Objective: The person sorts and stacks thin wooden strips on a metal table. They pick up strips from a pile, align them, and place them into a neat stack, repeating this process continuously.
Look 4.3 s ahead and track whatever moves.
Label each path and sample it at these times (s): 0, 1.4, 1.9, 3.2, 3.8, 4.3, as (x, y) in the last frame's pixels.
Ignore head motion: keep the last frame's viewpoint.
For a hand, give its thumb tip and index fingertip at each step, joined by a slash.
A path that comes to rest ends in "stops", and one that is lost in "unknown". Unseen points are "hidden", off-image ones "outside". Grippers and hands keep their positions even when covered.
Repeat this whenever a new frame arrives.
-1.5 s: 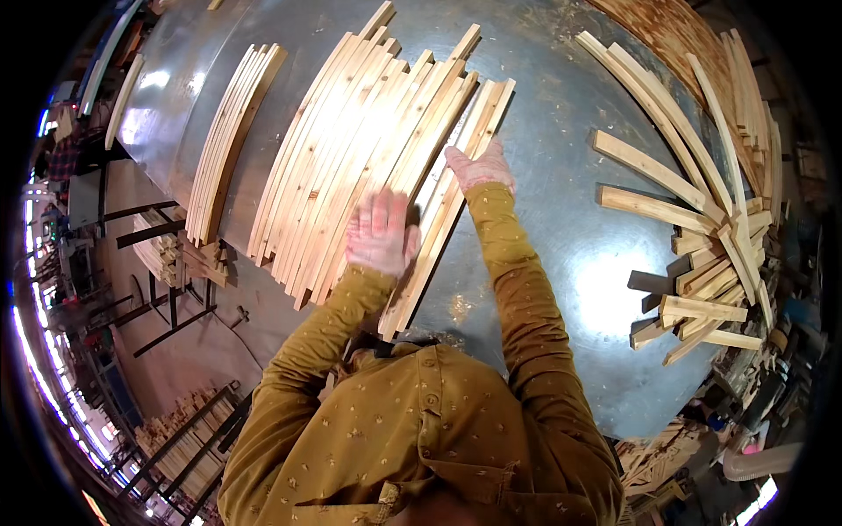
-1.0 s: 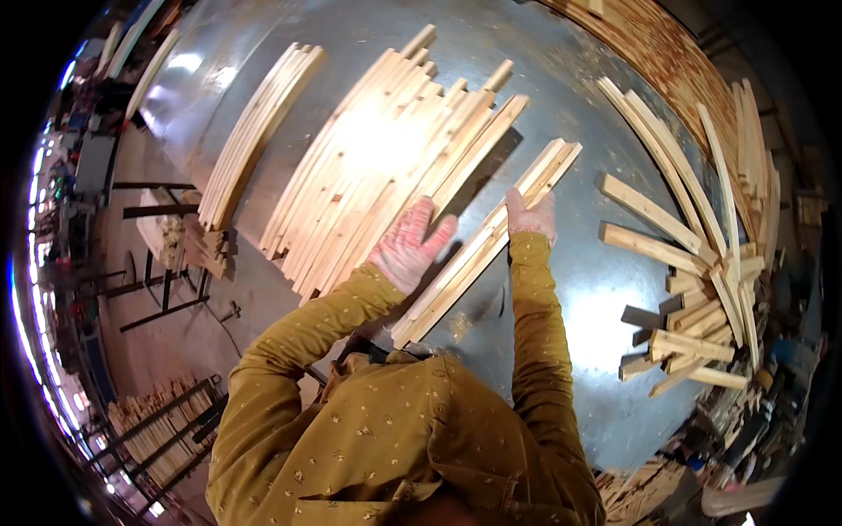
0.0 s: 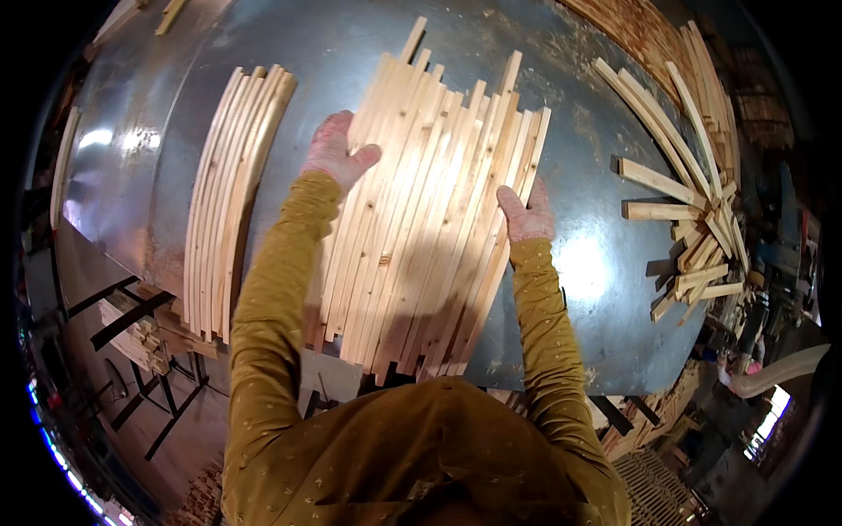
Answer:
large stack of wooden strips: (428, 217) (439, 138) (439, 200) (437, 205) (437, 196) (396, 196)
small stack of wooden strips: (230, 197) (230, 197) (230, 197) (230, 197) (214, 182) (163, 169)
wooden strip: hidden hidden hidden (420, 160) (562, 148) (562, 148)
left hand: (370, 149)/(345, 113) (364, 148)/(332, 113) (403, 68)/(389, 35) (417, 257)/(383, 213) (243, 220)/(187, 180) (187, 200)/(145, 170)
right hand: (505, 190)/(521, 172) (512, 169)/(529, 143) (505, 250)/(532, 222) (506, 250)/(527, 221) (512, 245)/(533, 219) (464, 245)/(496, 220)

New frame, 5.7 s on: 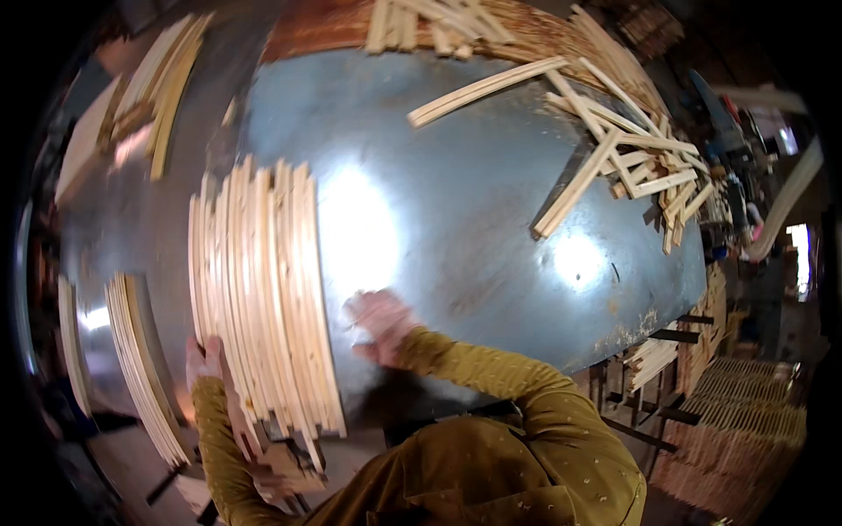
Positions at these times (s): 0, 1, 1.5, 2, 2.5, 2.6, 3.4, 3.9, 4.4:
bunch of wooden strips: hidden (532, 188) (524, 200) (521, 239) (490, 325) (487, 334) (255, 279) hidden hidden
wooden strip: hidden (566, 129) (536, 130) (520, 172) (520, 172) (520, 172) (514, 158) (474, 249) (501, 223)
wooden strip: (484, 87) (484, 87) (484, 87) (484, 87) (484, 87) (484, 87) (484, 87) (526, 105) (488, 226)
left hand: (212, 340)/(192, 331) (543, 249)/(542, 250) (550, 270)/(542, 264) (562, 292)/(539, 310) (489, 331)/(481, 293) (489, 337)/(484, 313) (284, 343)/(248, 342) (496, 268)/(491, 271) (515, 228)/(509, 233)
right hand: (360, 336)/(356, 291) (539, 239)/(532, 220) (524, 159)/(529, 162) (537, 269)/(515, 255) (573, 311)/(549, 294) (575, 319)/(552, 300) (505, 226)/(523, 197) (534, 175)/(552, 155) (551, 226)/(554, 201)

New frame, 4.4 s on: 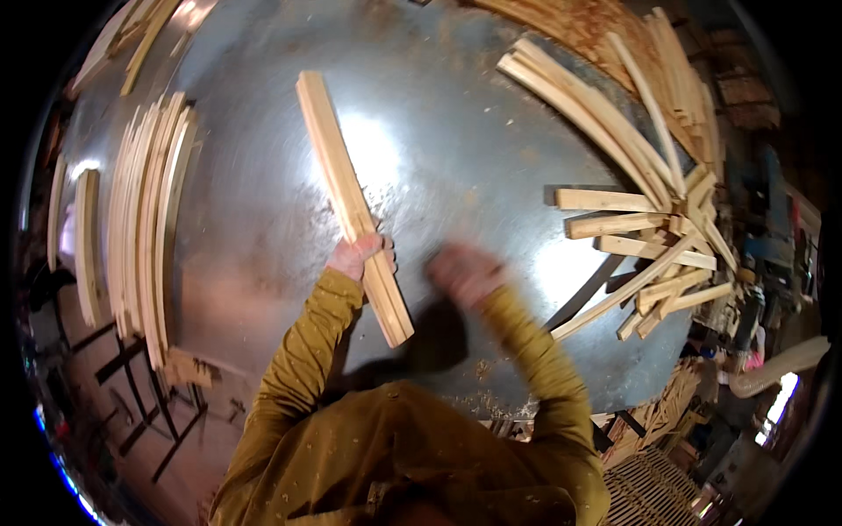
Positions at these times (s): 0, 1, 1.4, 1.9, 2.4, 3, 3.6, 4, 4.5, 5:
wooden strip: (350, 210) (279, 247) hidden hidden hidden hidden hidden hidden hidden hidden
wooden strip: (360, 208) (287, 236) hidden hidden hidden hidden hidden hidden hidden hidden
wooden strip: (625, 292) (625, 292) (625, 292) (266, 163) (182, 210) (169, 228) (118, 222) hidden hidden hidden
wooden strip: hidden hidden (329, 193) (251, 213) (251, 213) (251, 213) (281, 228) (249, 266) (341, 255) (322, 246)
wooden strip: hidden hidden hidden hidden hidden hidden hidden (474, 373) (544, 302) (506, 202)
left hand: (369, 223)/(383, 226) (287, 248)/(280, 249) (210, 246)/(173, 236) (161, 261)/(137, 235) (121, 260)/(142, 252) (132, 253)/(153, 248) (136, 263)/(123, 243) (244, 293)/(274, 291) (333, 272)/(358, 280) (322, 292)/(333, 272)
right hand: (455, 241)/(482, 212) (418, 241)/(461, 188) (348, 273)/(366, 227) (184, 233)/(204, 212) (144, 242)/(173, 208) (130, 239)/(147, 223) (271, 265)/(306, 238) (332, 302)/(376, 284) (495, 328)/(513, 314) (479, 257)/(525, 230)

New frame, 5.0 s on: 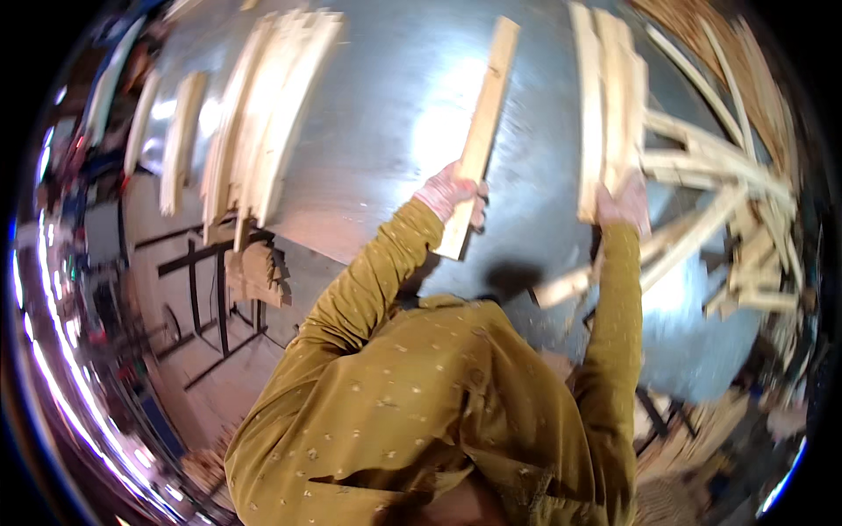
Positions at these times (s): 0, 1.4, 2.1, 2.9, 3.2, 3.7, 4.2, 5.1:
wooden strip: (482, 131) (515, 111) (463, 114) (441, 110) (457, 93) (300, 83) hidden hidden
wooden strip: (631, 138) (523, 178) (498, 127) (503, 114) (492, 117) (492, 117) (481, 121) (475, 121)
wooden strip: hidden (570, 86) (570, 86) (510, 111) (506, 112) (506, 112) (496, 126) (478, 121)
wooden strip: hidden (612, 122) (612, 122) (612, 122) (612, 122) (612, 122) (612, 122) (581, 127)
left hand: (473, 174)/(477, 167) (490, 145)/(500, 150) (463, 183)/(466, 166) (438, 178)/(424, 170) (439, 199)/(425, 183) (280, 128)/(271, 121) (377, 144)/(373, 133) (447, 154)/(476, 171)
right hand: (603, 188)/(642, 174) (526, 188)/(498, 179) (499, 128)/(528, 124) (501, 178)/(537, 155) (443, 158)/(464, 140) (472, 136)/(512, 90) (478, 159)/(483, 150) (537, 157)/(572, 148)

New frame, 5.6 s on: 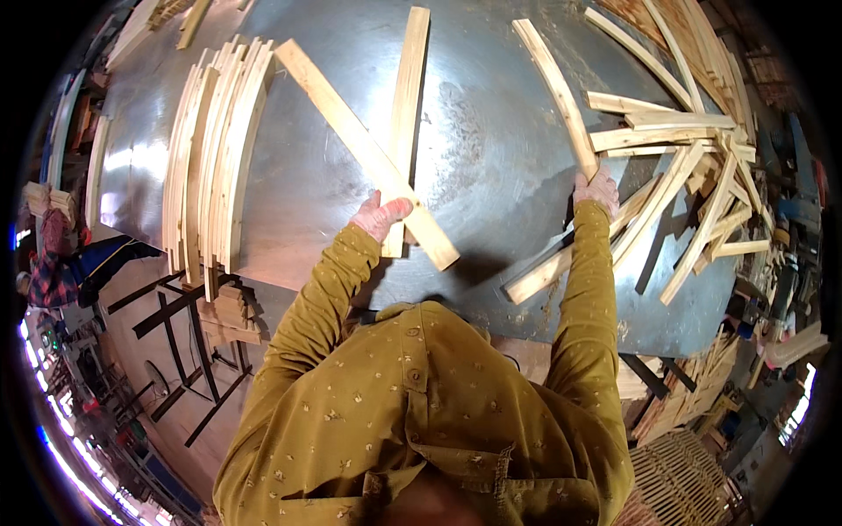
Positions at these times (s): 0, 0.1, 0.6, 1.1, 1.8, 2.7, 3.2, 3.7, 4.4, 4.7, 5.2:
wooden strip: (407, 125) (388, 124) (360, 114) hidden hidden hidden hidden hidden hidden hidden hidden
wooden strip: (410, 125) (392, 124) (369, 117) hidden hidden hidden hidden hidden hidden hidden hidden
wooden strip: (366, 151) (346, 140) (377, 123) hidden hidden hidden hidden hidden hidden hidden hidden
wooden strip: (562, 99) (539, 96) (478, 92) (462, 112) (188, 155) hidden hidden hidden hidden hidden hidden
narrow stack of wooden strips: hidden hidden hidden (360, 140) (360, 140) (385, 121) (393, 161) (374, 150) (315, 160) (313, 188) (313, 188)
wooden strip: (566, 259) (566, 259) (566, 259) (566, 259) (566, 259) (507, 171) (450, 191) (450, 185) hidden hidden hidden
wooden strip: hidden hidden hidden hidden hidden hidden hidden hidden (621, 107) (578, 138) (487, 183)
pair of wooden strips: hidden hidden hidden hidden hidden hidden hidden hidden (628, 187) (628, 187) (587, 194)
left hand: (406, 200)/(401, 189) (389, 207)/(375, 195) (360, 216)/(319, 186) (460, 215)/(462, 215) (210, 183)/(198, 179) (376, 220)/(343, 177) (407, 249)/(349, 201) (373, 243)/(340, 217) (349, 256)/(314, 236) (477, 237)/(468, 211) (491, 206)/(485, 205)
right hand: (567, 175)/(597, 166) (548, 165)/(573, 156) (494, 138)/(496, 134) (465, 163)/(456, 135) (583, 213)/(626, 215) (455, 175)/(462, 162) (402, 221)/(433, 185) (436, 225)/(430, 193) (619, 117)/(654, 103) (600, 198)/(623, 189) (575, 211)/(601, 179)

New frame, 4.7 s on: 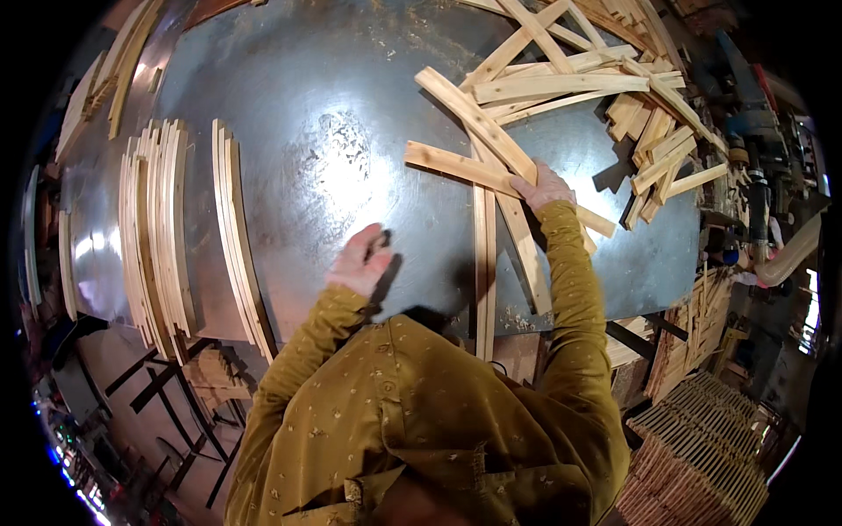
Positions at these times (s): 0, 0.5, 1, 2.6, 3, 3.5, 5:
wooden strip: (476, 125) (381, 198) (237, 237) (181, 267) (181, 267) (181, 267) hidden
pair of wooden strips: (500, 181) (483, 180) (358, 188) (162, 390) (117, 287) hidden hidden
pair of curved wooden strips: (484, 256) (484, 256) (484, 256) (484, 256) (484, 256) (471, 223) (255, 227)
left hand: (384, 253)/(374, 229) (385, 221)/(389, 220) (258, 274)/(232, 277) (227, 336)/(199, 320) (156, 285)/(142, 285) (190, 256)/(173, 252) (320, 256)/(298, 234)
right hand: (512, 179)/(539, 162) (490, 200)/(511, 158) (395, 188)/(388, 184) (264, 291)/(249, 273) (305, 215)/(301, 176) (481, 264)/(513, 241) (526, 70)/(545, 53)

